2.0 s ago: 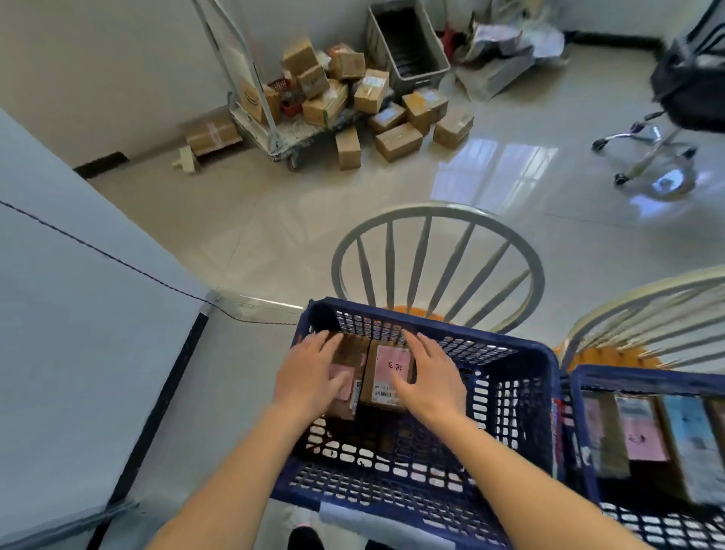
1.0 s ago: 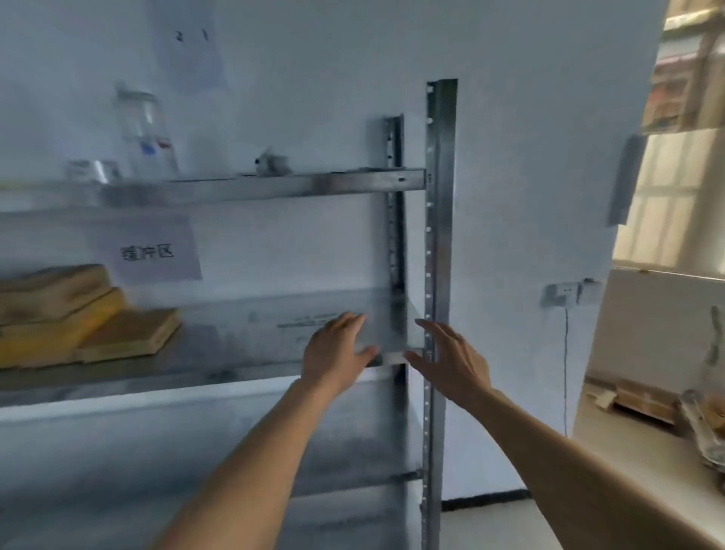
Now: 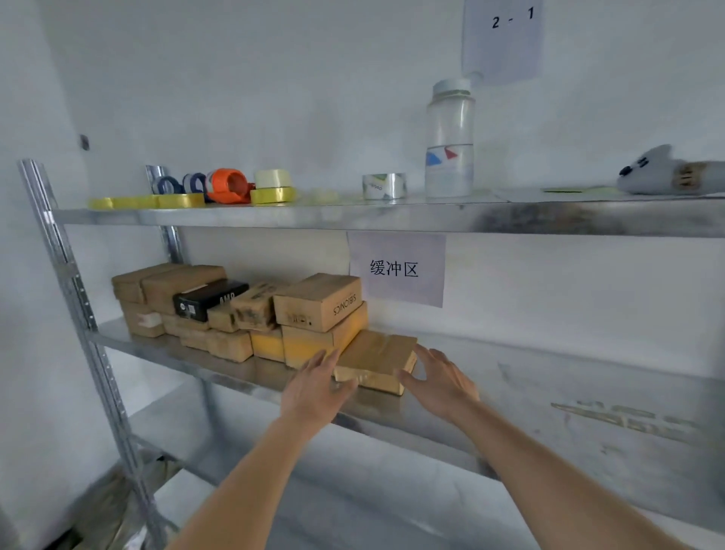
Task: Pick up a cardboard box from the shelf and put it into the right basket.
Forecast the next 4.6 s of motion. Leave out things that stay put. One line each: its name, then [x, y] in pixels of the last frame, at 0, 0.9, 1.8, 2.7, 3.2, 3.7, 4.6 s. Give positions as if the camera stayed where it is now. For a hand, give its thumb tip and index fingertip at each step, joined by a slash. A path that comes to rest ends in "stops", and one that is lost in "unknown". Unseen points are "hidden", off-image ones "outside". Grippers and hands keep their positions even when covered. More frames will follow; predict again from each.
flat cardboard box with pink label: [377, 359] [389, 358] [408, 345] [653, 523] hidden hidden hidden
left hand: [358, 374]/[339, 342] [380, 365]/[364, 347] [401, 360]/[380, 330] [611, 528]/[599, 454] unknown
right hand: [395, 365]/[412, 339] [400, 363]/[411, 355] [422, 359]/[452, 341] outside unknown

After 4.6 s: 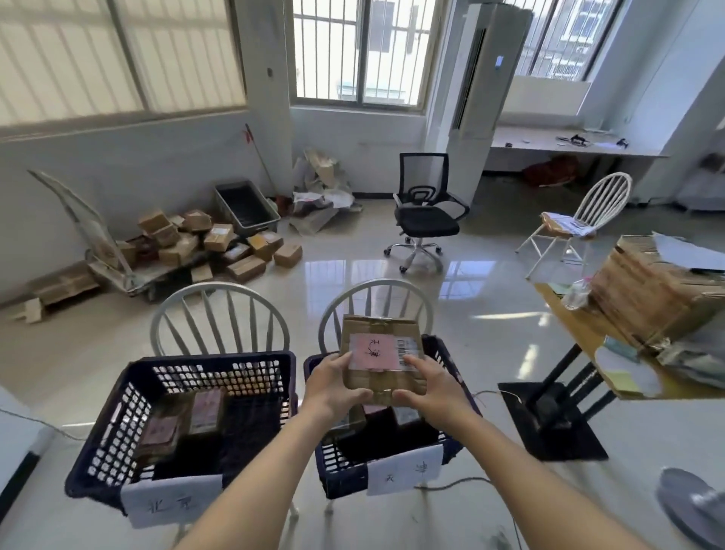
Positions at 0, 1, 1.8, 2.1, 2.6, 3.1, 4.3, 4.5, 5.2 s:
flat cardboard box with pink label: [382, 357] [361, 397] [343, 396] [345, 393] [351, 379] hidden hidden hidden hidden
left hand: [376, 392]/[367, 357] [363, 421]/[342, 400] [347, 421]/[332, 402] [348, 417]/[333, 395] [319, 361]/[296, 343] outside unknown
right hand: [391, 392]/[402, 352] [375, 418]/[372, 393] [360, 416]/[354, 390] [370, 410]/[362, 384] [332, 350]/[327, 327] outside unknown

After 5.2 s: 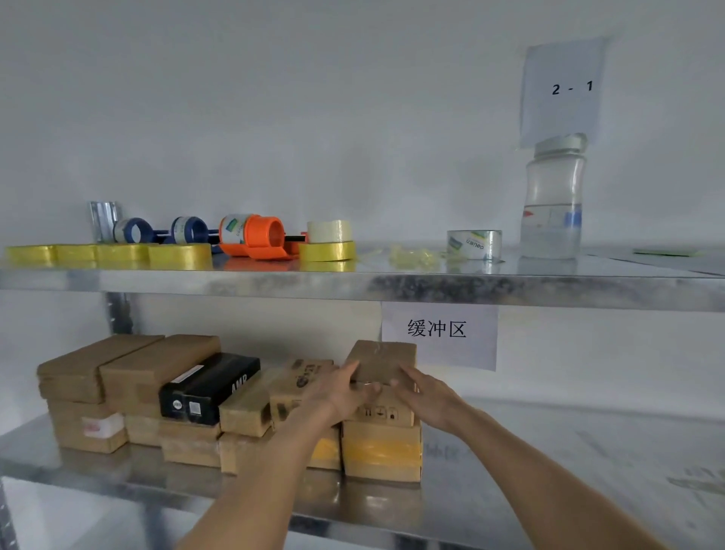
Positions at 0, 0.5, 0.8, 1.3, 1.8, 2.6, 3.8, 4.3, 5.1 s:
printed cardboard box with pink label: [382, 380] [394, 379] [438, 366] [525, 381] [649, 434] outside hidden hidden hidden
left hand: [388, 383]/[369, 368] [402, 375]/[379, 362] [435, 373]/[409, 350] [534, 439]/[478, 360] [656, 420]/[588, 411] outside unknown
right hand: [391, 377]/[400, 358] [407, 373]/[415, 360] [454, 371]/[458, 351] [556, 415]/[571, 355] [675, 420]/[681, 425] outside unknown

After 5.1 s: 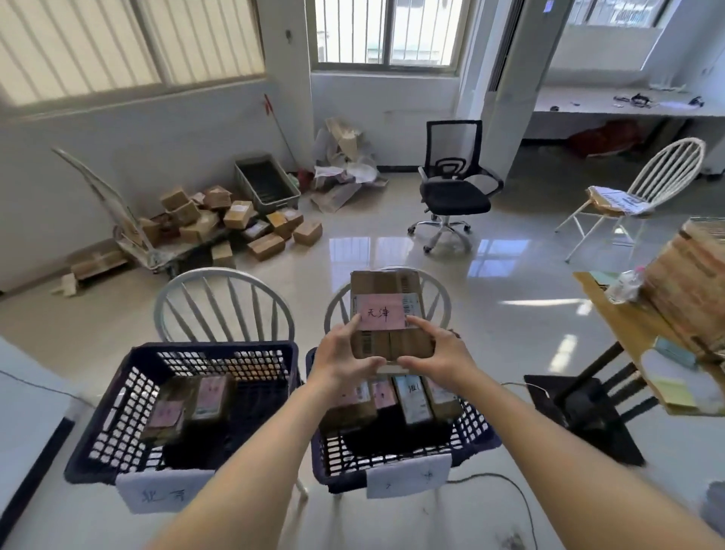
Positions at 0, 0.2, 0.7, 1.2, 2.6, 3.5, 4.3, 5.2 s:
printed cardboard box with pink label: [387, 318] [374, 333] [370, 369] [360, 389] [359, 393] [406, 371] [418, 369] [403, 372]
left hand: [387, 359]/[357, 312] [371, 369]/[345, 329] [370, 401]/[345, 368] [362, 417]/[338, 387] [350, 398]/[328, 375] [397, 387]/[379, 355] [409, 390]/[391, 361] [395, 406]/[378, 368]
right hand: [395, 361]/[406, 316] [379, 372]/[390, 333] [379, 399]/[384, 367] [369, 416]/[372, 383] [378, 407]/[389, 397] [416, 395]/[431, 359] [439, 388]/[433, 351] [419, 391]/[420, 354]

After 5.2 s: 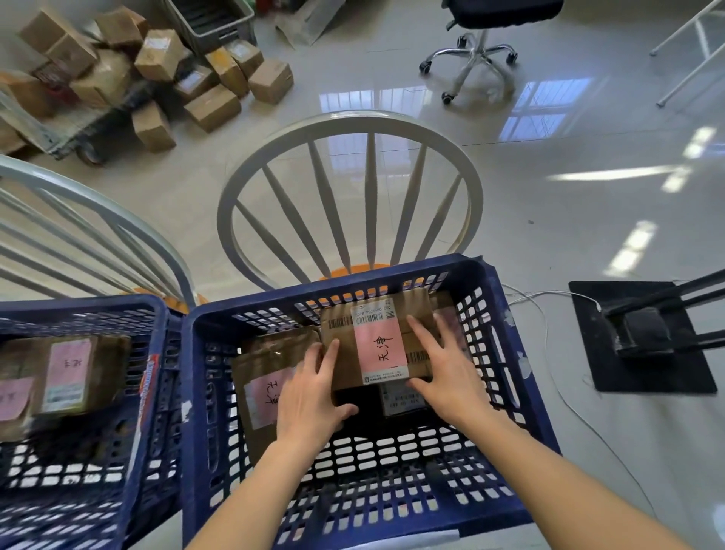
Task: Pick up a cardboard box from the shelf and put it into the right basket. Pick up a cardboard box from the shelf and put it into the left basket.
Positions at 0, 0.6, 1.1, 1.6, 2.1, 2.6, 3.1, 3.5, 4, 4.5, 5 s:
printed cardboard box with pink label: [379, 338] [373, 342] [373, 340] [382, 341] [378, 340] [374, 340] [343, 354] [343, 354] hidden hidden hidden
left hand: [361, 403]/[331, 333] [327, 423]/[304, 351] [338, 413]/[307, 343] [352, 386]/[333, 332] [349, 384]/[329, 332] [346, 385]/[326, 335] [263, 348]/[212, 273] unknown
right hand: [407, 375]/[412, 309] [401, 380]/[406, 314] [401, 380]/[406, 314] [408, 384]/[417, 316] [405, 382]/[412, 316] [403, 380]/[409, 314] [341, 351]/[336, 257] unknown

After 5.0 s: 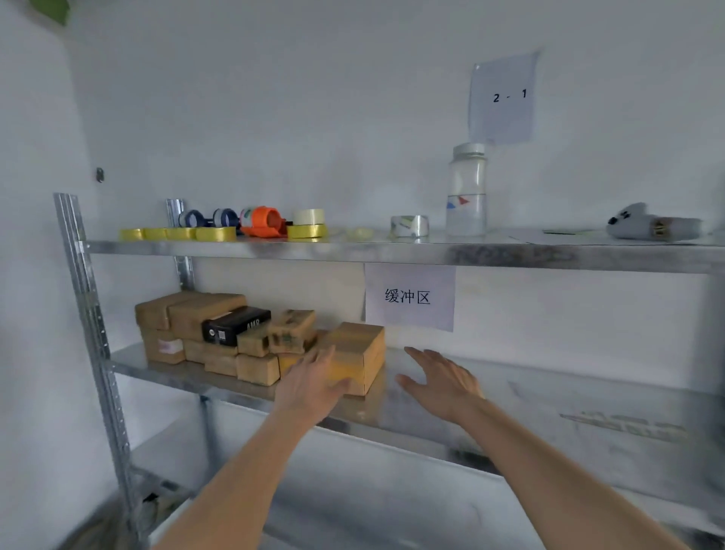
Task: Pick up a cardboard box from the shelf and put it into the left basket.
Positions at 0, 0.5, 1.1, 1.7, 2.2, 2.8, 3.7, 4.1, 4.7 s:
cardboard box with yellow tape: [353, 356] [353, 356] [346, 352] [375, 346] [436, 343] [498, 364] outside hidden hidden
left hand: [354, 379]/[333, 346] [341, 351]/[326, 327] [344, 347]/[333, 337] [369, 346]/[356, 322] [420, 368]/[410, 335] [473, 345]/[464, 347] outside unknown
right hand: [398, 372]/[408, 343] [358, 349]/[371, 333] [349, 346]/[361, 337] [380, 349]/[395, 332] [451, 362]/[462, 336] [517, 347]/[539, 369] outside unknown

